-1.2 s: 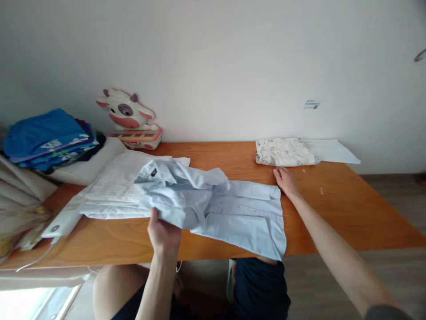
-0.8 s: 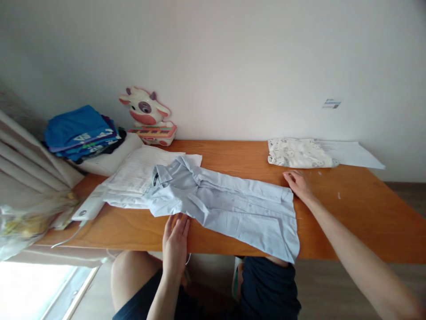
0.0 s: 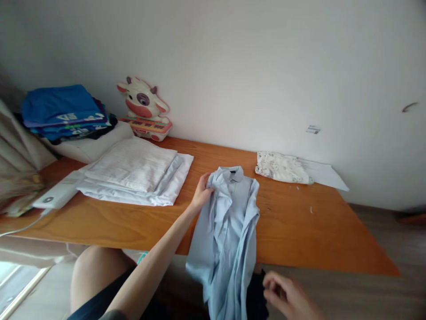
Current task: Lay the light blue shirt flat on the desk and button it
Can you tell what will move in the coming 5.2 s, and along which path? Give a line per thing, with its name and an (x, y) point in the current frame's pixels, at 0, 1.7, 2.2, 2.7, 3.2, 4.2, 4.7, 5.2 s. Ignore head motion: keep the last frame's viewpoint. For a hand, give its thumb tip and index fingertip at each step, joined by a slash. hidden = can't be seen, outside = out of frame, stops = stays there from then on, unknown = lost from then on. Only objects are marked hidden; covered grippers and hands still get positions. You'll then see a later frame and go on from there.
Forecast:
light blue button-up shirt: (230, 233) (221, 230) (224, 231) (224, 234) (225, 233) (223, 233) (226, 231) hidden
left hand: (214, 190)/(212, 173) (163, 226)/(165, 225) (171, 248)/(181, 244) (178, 250)/(173, 245) (168, 242)/(166, 247) (101, 202)/(122, 199) unknown
right hand: (263, 279)/(260, 275) (304, 241)/(302, 235) (317, 242)/(309, 230) (275, 241)/(275, 238) (245, 248)/(248, 224) (250, 250)/(252, 224) (251, 251)/(253, 224) (253, 215)/(257, 201)

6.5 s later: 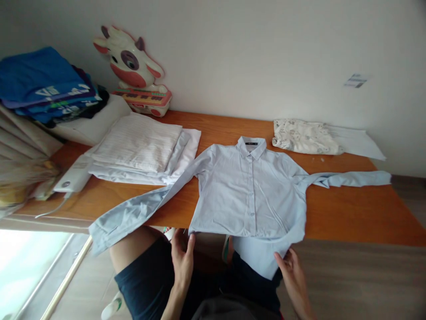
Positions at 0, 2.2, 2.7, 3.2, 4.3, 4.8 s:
light blue button-up shirt: (252, 200) (255, 230) (258, 224) (258, 223) (256, 227) (259, 229)
left hand: (196, 233)/(196, 233) (171, 311)/(184, 251) (195, 229)/(205, 239) (214, 230)/(216, 226) (198, 207)/(191, 191) (206, 241)/(207, 239)

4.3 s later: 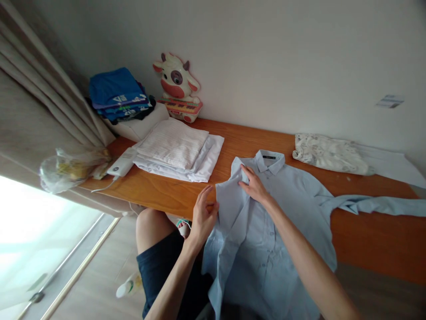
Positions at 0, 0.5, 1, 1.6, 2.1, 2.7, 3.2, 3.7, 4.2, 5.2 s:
left hand: (219, 204)/(214, 189) (223, 238)/(223, 238) (234, 264)/(236, 261) (218, 260)/(218, 261) (215, 253)/(215, 255) (222, 250)/(219, 251) (211, 228)/(209, 235) (216, 231)/(210, 235) (219, 239)/(219, 238) (221, 266)/(214, 269)
right hand: (242, 182)/(240, 166) (246, 189)/(243, 166) (247, 191)/(243, 166) (246, 189)/(245, 165) (244, 187)/(245, 165) (241, 186)/(244, 165) (226, 246)/(233, 256) (239, 252)/(243, 267) (230, 262)/(234, 283) (230, 162)/(238, 168)

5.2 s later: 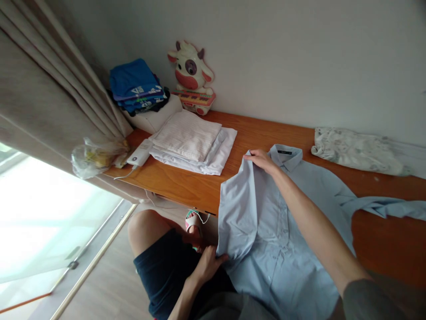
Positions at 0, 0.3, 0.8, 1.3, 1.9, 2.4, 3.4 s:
left hand: (231, 256)/(224, 258) (224, 245)/(221, 244) (231, 181)/(230, 178) (226, 177)/(225, 180) (225, 178)/(224, 178) (223, 179)/(221, 173) (229, 242)/(227, 245)
right hand: (243, 156)/(251, 162) (247, 153)/(247, 159) (253, 153)/(253, 159) (248, 155)/(248, 156) (249, 155)/(248, 154) (250, 155)/(249, 154) (234, 171)/(232, 164)

